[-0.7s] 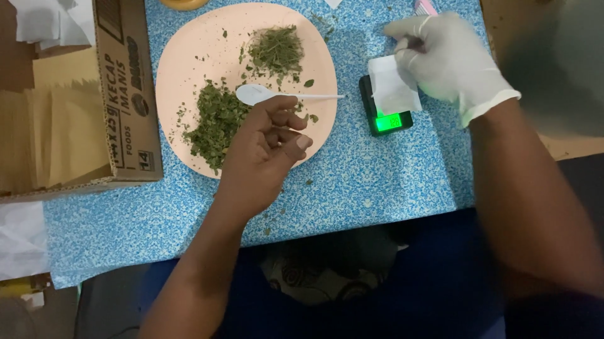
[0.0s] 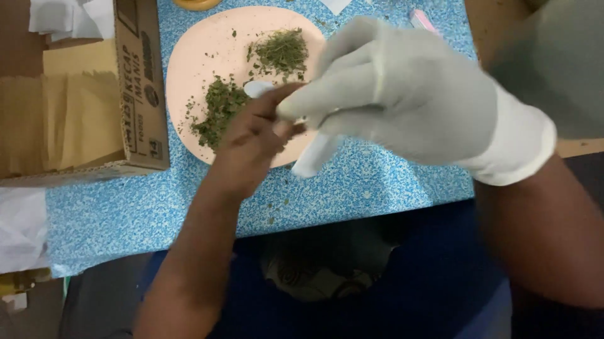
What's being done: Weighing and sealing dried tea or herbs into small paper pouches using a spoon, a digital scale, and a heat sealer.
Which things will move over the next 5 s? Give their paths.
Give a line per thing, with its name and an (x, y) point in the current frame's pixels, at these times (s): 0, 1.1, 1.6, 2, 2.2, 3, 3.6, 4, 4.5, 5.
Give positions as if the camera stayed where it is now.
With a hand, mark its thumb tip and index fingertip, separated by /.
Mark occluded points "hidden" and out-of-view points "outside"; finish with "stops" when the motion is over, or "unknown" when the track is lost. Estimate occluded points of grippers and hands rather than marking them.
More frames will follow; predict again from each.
small white tea pouch: (316, 153) (276, 94) (283, 99) (294, 116) (301, 122) (305, 120) (304, 113) (334, 80) (362, 53) (363, 54)
pink heat sealer: (424, 22) (435, 49) (426, 32) (331, 95) (328, 98) (329, 96) (329, 96) (364, 67) (394, 42) (397, 42)
left hand: (287, 123)/(302, 94) (267, 96)/(267, 92) (273, 98)/(274, 98) (290, 111)/(294, 103) (295, 112)/(297, 103) (299, 115)/(301, 100) (296, 113)/(294, 100) (224, 85)/(217, 66) (228, 84)/(223, 68) (234, 85)/(229, 71)
right hand: (323, 112)/(295, 113) (432, 73)/(438, 54) (427, 58)/(422, 7) (339, 124)/(343, 69) (339, 120)/(341, 77) (344, 113)/(341, 89) (342, 108)/(345, 89) (379, 87)/(382, 76) (407, 63)/(406, 64) (408, 60)/(407, 55)

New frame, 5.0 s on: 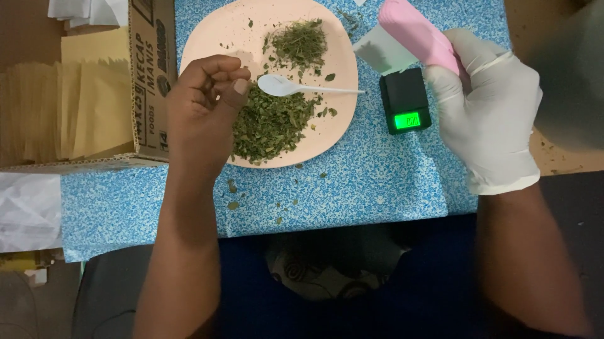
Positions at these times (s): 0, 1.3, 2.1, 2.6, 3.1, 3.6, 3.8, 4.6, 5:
small white tea pouch: (383, 51) (388, 51) (383, 57) (385, 59) (383, 57) (378, 53) (374, 54) (363, 58) (364, 61)
pink heat sealer: (422, 39) (422, 38) (413, 46) (414, 47) (412, 44) (406, 36) (401, 36) (392, 42) (394, 44)
right hand: (433, 59)/(432, 53) (438, 60)/(438, 56) (429, 67)/(429, 58) (430, 69)/(431, 61) (429, 67)/(432, 65) (425, 57)/(431, 65) (417, 55)/(422, 57) (408, 65)/(410, 64) (408, 65)/(412, 69)

